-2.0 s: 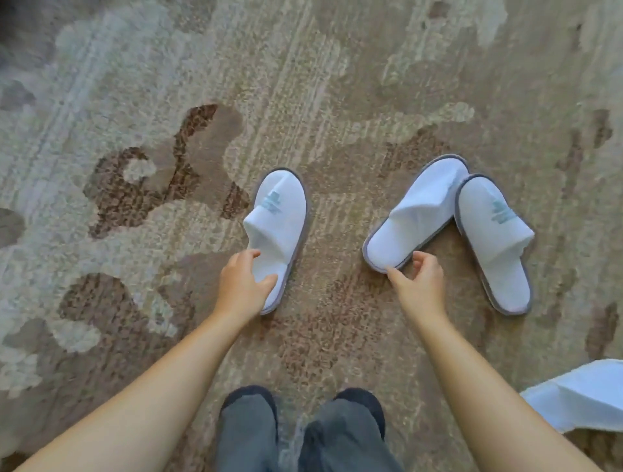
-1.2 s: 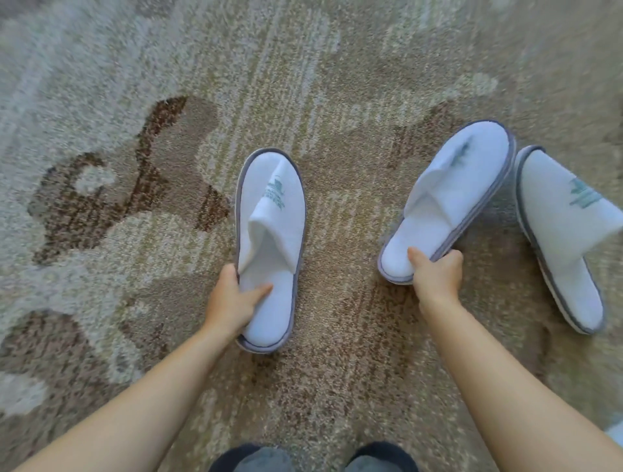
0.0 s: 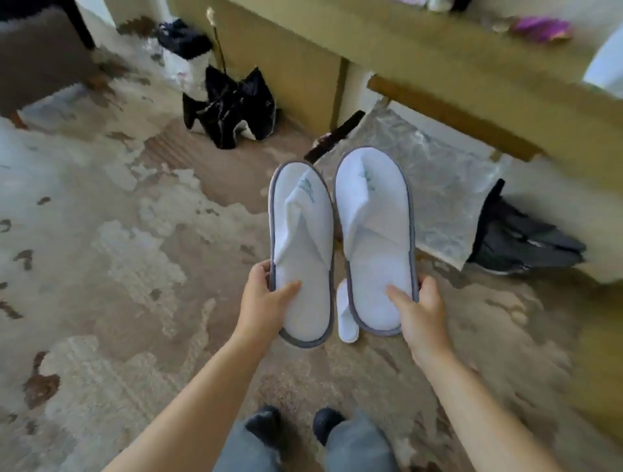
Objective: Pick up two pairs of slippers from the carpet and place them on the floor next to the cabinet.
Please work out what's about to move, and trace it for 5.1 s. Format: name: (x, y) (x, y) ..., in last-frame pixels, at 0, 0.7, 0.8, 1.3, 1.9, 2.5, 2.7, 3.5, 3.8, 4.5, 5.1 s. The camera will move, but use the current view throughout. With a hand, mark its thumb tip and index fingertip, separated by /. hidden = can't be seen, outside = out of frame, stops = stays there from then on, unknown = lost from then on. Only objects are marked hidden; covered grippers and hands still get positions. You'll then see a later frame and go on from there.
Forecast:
white slipper with gray trim: (302, 253) outside outside hidden hidden outside outside outside outside outside outside
white slipper with gray trim: (376, 239) hidden hidden hidden hidden outside outside outside outside stops
left hand: (297, 273)/(283, 260) outside outside unknown

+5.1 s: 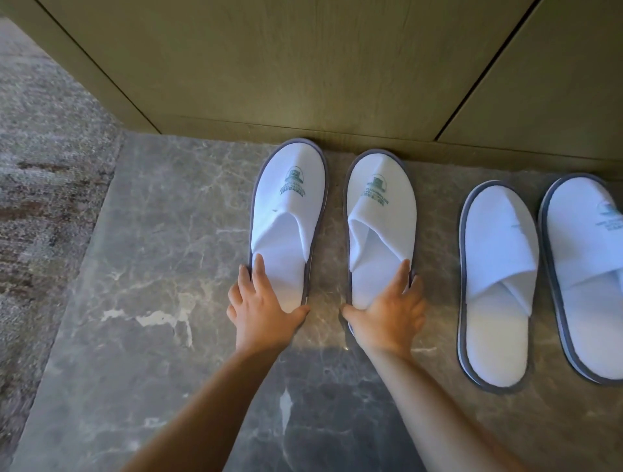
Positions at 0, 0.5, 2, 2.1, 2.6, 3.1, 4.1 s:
white slipper with gray trim: (498, 282) (498, 282) outside outside outside outside outside
white slipper with gray trim: (586, 275) (586, 275) (586, 275) (586, 275) (586, 275) (597, 269) (501, 269)
left hand: (305, 299)/(254, 251) (306, 299)/(253, 255) (502, 335)/(501, 261) (553, 329)/(554, 252) (612, 349)/(583, 281) (545, 340)/(515, 276) (399, 330)/(389, 277)
right hand: (341, 301)/(404, 258) (340, 300)/(404, 263) outside outside outside (569, 334)/outside (453, 319)/(521, 288)

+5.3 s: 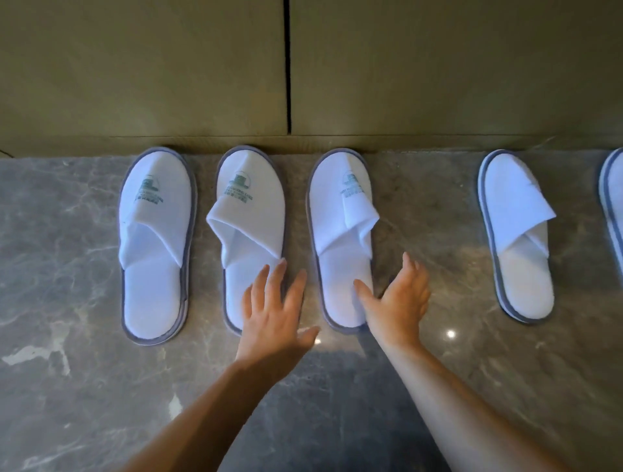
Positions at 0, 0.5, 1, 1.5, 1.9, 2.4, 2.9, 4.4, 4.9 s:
white slipper with gray trim: (518, 235) (514, 229) (440, 235) (427, 233) (431, 228) stops
white slipper with gray trim: (613, 209) (613, 209) (613, 209) (613, 209) (613, 209) (613, 209) outside (524, 225) (530, 225)
left hand: (322, 318)/(300, 262) (370, 328)/(367, 276) (367, 328)/(365, 268) (371, 325)/(366, 270) (395, 323)/(385, 265) (503, 305)/(503, 257) (503, 310)/(502, 257) (453, 322)/(455, 260) (456, 322)/(456, 261)
right hand: (355, 281)/(405, 251) (482, 294)/(544, 274) (419, 301)/(471, 268) (405, 297)/(455, 269) (429, 282)/(471, 256) outside (608, 278)/outside (495, 287)/(547, 270) (496, 286)/(549, 271)

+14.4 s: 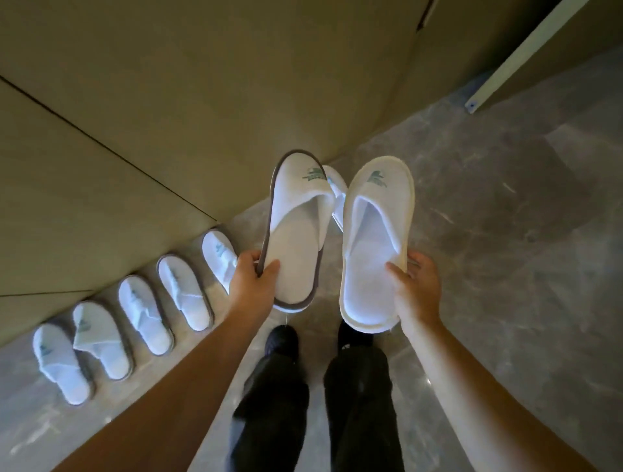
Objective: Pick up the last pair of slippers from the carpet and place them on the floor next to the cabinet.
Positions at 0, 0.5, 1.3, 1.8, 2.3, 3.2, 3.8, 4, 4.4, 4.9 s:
white slipper with gray trim: (296, 230) (317, 229) (311, 222) (271, 245) (267, 242) stops
white slipper with white trim: (377, 243) (371, 235) (373, 248) (373, 248) (373, 248) (373, 248) (373, 248) (373, 248) (381, 235) (346, 219)
left hand: (273, 256)/(266, 250) (306, 246)/(301, 243) (303, 251)/(296, 244) (254, 288)/(233, 270) (259, 295)/(236, 273) (259, 293)/(237, 273) (288, 274)/(277, 252) (299, 277)/(291, 252) (294, 277)/(289, 253) (294, 275)/(289, 252)
right hand: (383, 264)/(389, 256) (370, 248)/(380, 242) (314, 239)/(316, 235) (279, 257)/(283, 252) (264, 274)/(280, 246) (267, 275)/(276, 247) (304, 257)/(316, 240) (336, 255)/(360, 244) (349, 255)/(378, 250) (335, 266)/(352, 245)

